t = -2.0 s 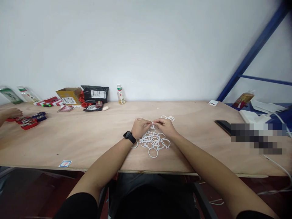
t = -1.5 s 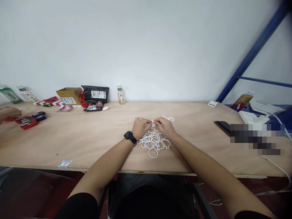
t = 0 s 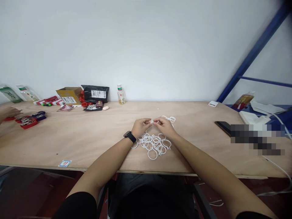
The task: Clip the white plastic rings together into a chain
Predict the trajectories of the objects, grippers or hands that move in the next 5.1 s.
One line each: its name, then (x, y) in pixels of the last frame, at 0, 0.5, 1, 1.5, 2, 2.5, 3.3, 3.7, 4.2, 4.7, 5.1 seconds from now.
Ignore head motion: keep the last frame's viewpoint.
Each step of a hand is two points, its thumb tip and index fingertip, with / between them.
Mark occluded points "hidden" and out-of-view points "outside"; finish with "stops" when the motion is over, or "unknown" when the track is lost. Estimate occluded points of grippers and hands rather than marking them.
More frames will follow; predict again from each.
white plastic ring: (151, 122) (154, 124) (164, 120) hidden hidden hidden hidden hidden hidden hidden hidden
white plastic ring: hidden hidden (144, 131) (145, 128) (148, 126) (152, 125) hidden hidden hidden hidden hidden
white plastic ring: hidden hidden hidden hidden hidden hidden (147, 128) (147, 129) (150, 126) (150, 123) (152, 123)
left hand: (152, 124)/(152, 120) (153, 124)/(152, 124) (144, 125)/(145, 125) (145, 123)/(146, 122) (151, 122)/(151, 121) (153, 124)/(152, 124) (149, 126)/(149, 125) (148, 129)/(146, 130) (147, 124)/(150, 123) (152, 124)/(152, 122) (152, 123)/(153, 122)
right hand: (154, 122)/(153, 121) (154, 123)/(152, 123) (166, 119)/(163, 118) (153, 127)/(150, 125) (152, 126)/(150, 125) (154, 124)/(152, 124) (159, 120)/(157, 120) (155, 124)/(154, 123) (153, 125)/(151, 126) (153, 123)/(152, 124) (154, 122)/(153, 123)

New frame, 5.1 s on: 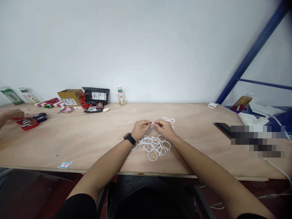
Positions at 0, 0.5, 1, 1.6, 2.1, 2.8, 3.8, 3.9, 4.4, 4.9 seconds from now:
white plastic ring: hidden hidden hidden hidden (161, 136) (158, 129) (153, 126) (152, 126) (154, 127) (162, 120)
left hand: (152, 124)/(153, 123) (152, 124)/(152, 123) (152, 124)/(152, 125) (152, 125)/(152, 125) (152, 126)/(152, 125) (166, 153)/(168, 149) (152, 123)/(153, 123) (152, 123)/(153, 123) (153, 125)/(152, 126) (150, 134)/(150, 133)
right hand: (153, 124)/(152, 124) (154, 124)/(152, 124) (154, 125)/(151, 125) (154, 124)/(151, 124) (161, 135)/(158, 134) (161, 126)/(160, 127) (153, 124)/(152, 123) (153, 124)/(152, 123) (153, 124)/(152, 125) (164, 121)/(162, 121)

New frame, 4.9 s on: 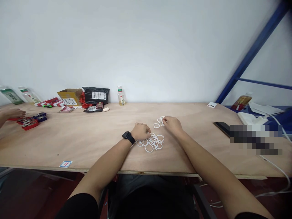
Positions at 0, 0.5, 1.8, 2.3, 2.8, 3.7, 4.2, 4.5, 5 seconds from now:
white plastic ring: (150, 134) (151, 126) (151, 128) (154, 125) (157, 125) hidden hidden hidden hidden
white plastic ring: hidden hidden hidden hidden (160, 139) (155, 128) stops
left hand: (150, 134)/(150, 133) (151, 125)/(150, 123) (153, 126)/(152, 127) (152, 126)/(153, 126) (154, 131)/(154, 129) (155, 128)/(155, 127) (155, 126)/(152, 126) (154, 125)/(154, 124) (152, 125)/(152, 127)
right hand: (164, 120)/(162, 120) (152, 126)/(151, 123) (153, 126)/(152, 126) (156, 123)/(153, 123) (161, 138)/(157, 138) (156, 127)/(154, 128) (153, 127)/(153, 125) (154, 124)/(152, 124) (155, 124)/(153, 125)

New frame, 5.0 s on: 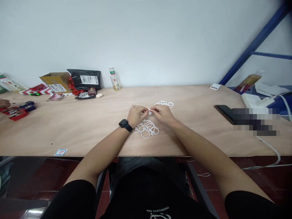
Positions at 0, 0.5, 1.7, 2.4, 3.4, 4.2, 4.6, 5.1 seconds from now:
white plastic ring: hidden (147, 121) (149, 114) (150, 114) (154, 111) hidden hidden hidden
white plastic ring: hidden hidden hidden hidden (140, 121) (147, 116) (151, 113) (149, 110)
left hand: (148, 111)/(148, 113) (145, 118)/(146, 118) (151, 111)/(151, 111) (150, 111)/(148, 112) (140, 116)/(137, 115) (145, 113)/(146, 113) (150, 114)/(153, 110) (149, 110)/(149, 109)
right hand: (151, 109)/(150, 110) (154, 109)/(152, 108) (150, 111)/(148, 112) (151, 111)/(148, 112) (156, 107)/(154, 105) (149, 115)/(145, 113) (153, 110)/(153, 114) (150, 110)/(148, 109)

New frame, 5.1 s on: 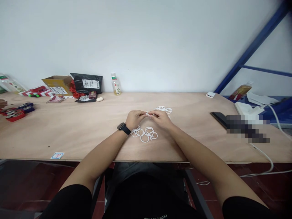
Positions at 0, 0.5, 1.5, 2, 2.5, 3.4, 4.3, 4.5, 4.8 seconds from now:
white plastic ring: hidden hidden hidden hidden hidden (139, 124) (148, 117) stops
left hand: (148, 115)/(148, 114) (150, 115)/(149, 117) (143, 116)/(144, 116) (149, 115)/(150, 114) (149, 114)/(149, 113) (137, 121)/(136, 122) (148, 116)/(147, 116) stops

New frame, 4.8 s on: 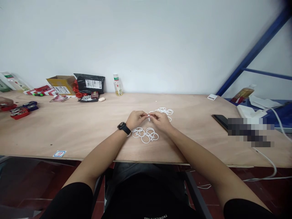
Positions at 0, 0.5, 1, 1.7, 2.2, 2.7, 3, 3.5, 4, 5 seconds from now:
white plastic ring: (150, 131) (150, 131) (149, 131) (148, 117) (150, 117) (150, 117) (154, 115) hidden hidden hidden
white plastic ring: hidden hidden hidden (148, 132) (148, 132) (148, 132) (148, 132) (152, 125) (149, 113) (153, 114)
left hand: (149, 116)/(149, 117) (149, 131)/(148, 125) (149, 129)/(150, 130) (146, 116)/(149, 114) (149, 116)/(149, 116) (149, 116)/(148, 117) (150, 129)/(152, 128) (149, 127)/(151, 128) (150, 116)/(150, 113) (152, 120)/(152, 117)
right hand: (150, 116)/(148, 115) (156, 113)/(155, 110) (153, 115)/(151, 113) (150, 116)/(149, 115) (151, 116)/(149, 115) (151, 115)/(149, 115) (157, 112)/(157, 112) (156, 112)/(156, 112) (151, 116)/(149, 114) (156, 113)/(153, 112)

